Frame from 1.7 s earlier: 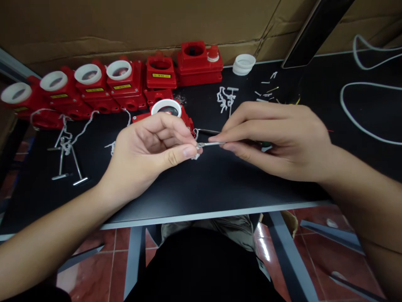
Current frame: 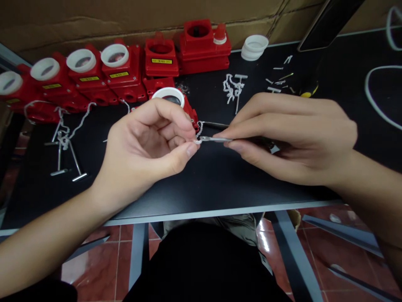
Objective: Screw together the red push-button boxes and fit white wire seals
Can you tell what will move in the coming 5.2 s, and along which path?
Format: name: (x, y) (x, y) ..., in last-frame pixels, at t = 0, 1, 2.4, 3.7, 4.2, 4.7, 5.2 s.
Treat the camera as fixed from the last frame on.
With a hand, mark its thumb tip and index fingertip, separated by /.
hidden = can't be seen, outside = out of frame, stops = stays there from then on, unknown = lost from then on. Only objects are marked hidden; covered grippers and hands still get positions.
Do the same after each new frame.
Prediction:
small metal T-shaped hammer: (223, 140) (228, 152) (218, 155) (213, 154) (223, 154) (230, 153) (225, 159)
white string: (198, 138) (203, 150) (185, 151) (198, 143) (198, 164) (196, 155) (189, 148)
left hand: (223, 149)/(188, 137) (215, 163)/(210, 155) (209, 157)/(194, 162) (207, 157)/(196, 165) (198, 156)/(197, 164) (194, 123)/(178, 144) (189, 121)/(178, 139)
right hand: (230, 145)/(216, 151) (210, 160)/(216, 162) (219, 161)/(217, 160) (221, 153)/(223, 155) (227, 154)/(228, 163) (229, 157)/(230, 160) (198, 167)/(198, 158)

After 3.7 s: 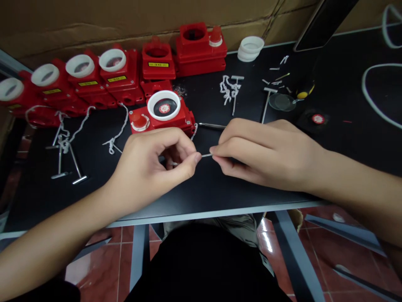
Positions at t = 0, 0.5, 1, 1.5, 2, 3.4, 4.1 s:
small metal T-shaped hammer: (210, 155) (220, 155) (227, 153) (221, 161) (211, 163) (192, 166) (189, 176)
white string: (194, 144) (196, 165) (191, 157) (186, 150) (204, 132) (188, 149) (196, 154)
left hand: (203, 158)/(193, 167) (195, 158)/(195, 165) (188, 126)/(174, 147) (183, 124)/(174, 141) (206, 158)/(202, 155) (199, 150)/(196, 153) (210, 160)/(204, 145)
right hand: (218, 154)/(220, 156) (224, 155)/(225, 164) (227, 157)/(228, 161) (196, 169)/(195, 159) (201, 113)/(207, 121) (204, 157)/(210, 159) (207, 164)/(204, 173)

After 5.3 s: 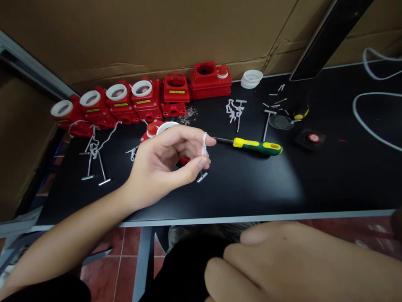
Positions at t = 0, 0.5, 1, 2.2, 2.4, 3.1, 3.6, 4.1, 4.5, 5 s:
small metal T-shaped hammer: (201, 174) (201, 175) (199, 177) (201, 171) (202, 169) (204, 181) (199, 186) (192, 192) (190, 193) (189, 190)
white string: (204, 146) (205, 140) (205, 144) (204, 146) (205, 146) (216, 154) (222, 152) (221, 149) (217, 152) (218, 143)
left hand: (220, 164)/(216, 150) (222, 161)/(213, 143) (213, 160)/(214, 140) (214, 156)/(210, 140) (217, 156)/(208, 140) (225, 169)/(215, 154) (216, 170)/(214, 167) (208, 168)/(207, 172) (218, 171)/(220, 164) (214, 161)/(220, 170)

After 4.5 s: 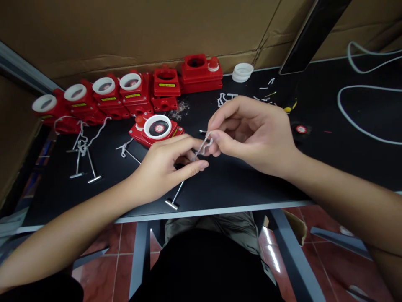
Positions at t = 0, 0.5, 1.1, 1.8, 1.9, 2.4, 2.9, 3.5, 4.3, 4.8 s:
small metal T-shaped hammer: (180, 187) (178, 184) (177, 189) (178, 180) (177, 180) (179, 182) (176, 176) (177, 172) (178, 180) (178, 184)
white string: (205, 145) (206, 136) (209, 138) (204, 129) (205, 129) (209, 137) (198, 144) (202, 135) (204, 158) (202, 152)
red push-button box with white ring: (156, 132) (156, 132) (156, 132) (156, 132) (156, 132) (156, 132) (148, 123) (148, 124) stops
left hand: (207, 164)/(209, 157) (202, 154)/(209, 163) (210, 155)/(214, 165) (201, 140)/(203, 146) (200, 143)/(200, 148) (206, 154)/(203, 156) (202, 143)/(201, 146) (204, 142)/(200, 147) (215, 159)/(209, 158) (212, 159)/(201, 161)
right hand: (206, 141)/(217, 134) (215, 121)/(210, 126) (211, 134)/(217, 128) (214, 122)/(242, 128) (212, 121)/(244, 126) (208, 128)/(240, 129) (200, 159)/(227, 170) (220, 133)/(238, 146) (214, 153)/(229, 171) (213, 146)/(220, 148)

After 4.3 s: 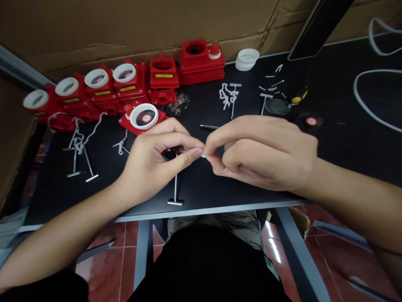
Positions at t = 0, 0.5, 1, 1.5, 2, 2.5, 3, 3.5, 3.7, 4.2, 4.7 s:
white string: (203, 155) (201, 148) (202, 145) (202, 146) (203, 145) (198, 142) (195, 143) (195, 141) (195, 141) (194, 145) (197, 146)
left hand: (215, 157)/(208, 156) (212, 157)/(200, 159) (219, 159)/(199, 157) (216, 154)/(200, 156) (216, 150)/(198, 156) (207, 149)/(202, 153) (200, 147)/(197, 144) (220, 154)/(196, 150) (219, 156)/(195, 151) (216, 163)/(195, 152) (215, 150)/(198, 154)
right hand: (214, 150)/(231, 169) (213, 142)/(221, 144) (201, 153)/(204, 152) (206, 151)/(216, 154) (205, 147)/(196, 150) (198, 150)/(200, 151) (190, 155)/(199, 152) (188, 155)/(199, 148) (189, 156)/(199, 147) (191, 159)/(201, 151) (192, 162)/(203, 155)

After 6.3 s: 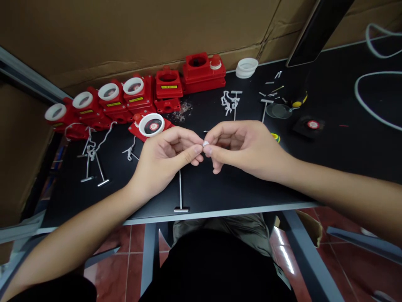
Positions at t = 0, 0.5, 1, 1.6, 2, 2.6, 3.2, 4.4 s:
white string: (205, 144) (202, 145) (202, 145) (204, 146) (204, 148) (208, 141) (206, 134) (207, 146)
left hand: (215, 149)/(200, 145) (209, 150)/(201, 152) (212, 148)/(204, 152) (217, 148)/(203, 154) (217, 149)/(203, 156) (214, 150)/(199, 154) (206, 141)/(207, 147) (221, 159)/(206, 151)
right hand: (192, 165)/(205, 151) (190, 157)/(206, 153) (191, 162)/(206, 155) (197, 161)/(215, 152) (194, 162)/(209, 151) (202, 146)/(217, 144) (203, 138)/(218, 137) (200, 150)/(223, 145)

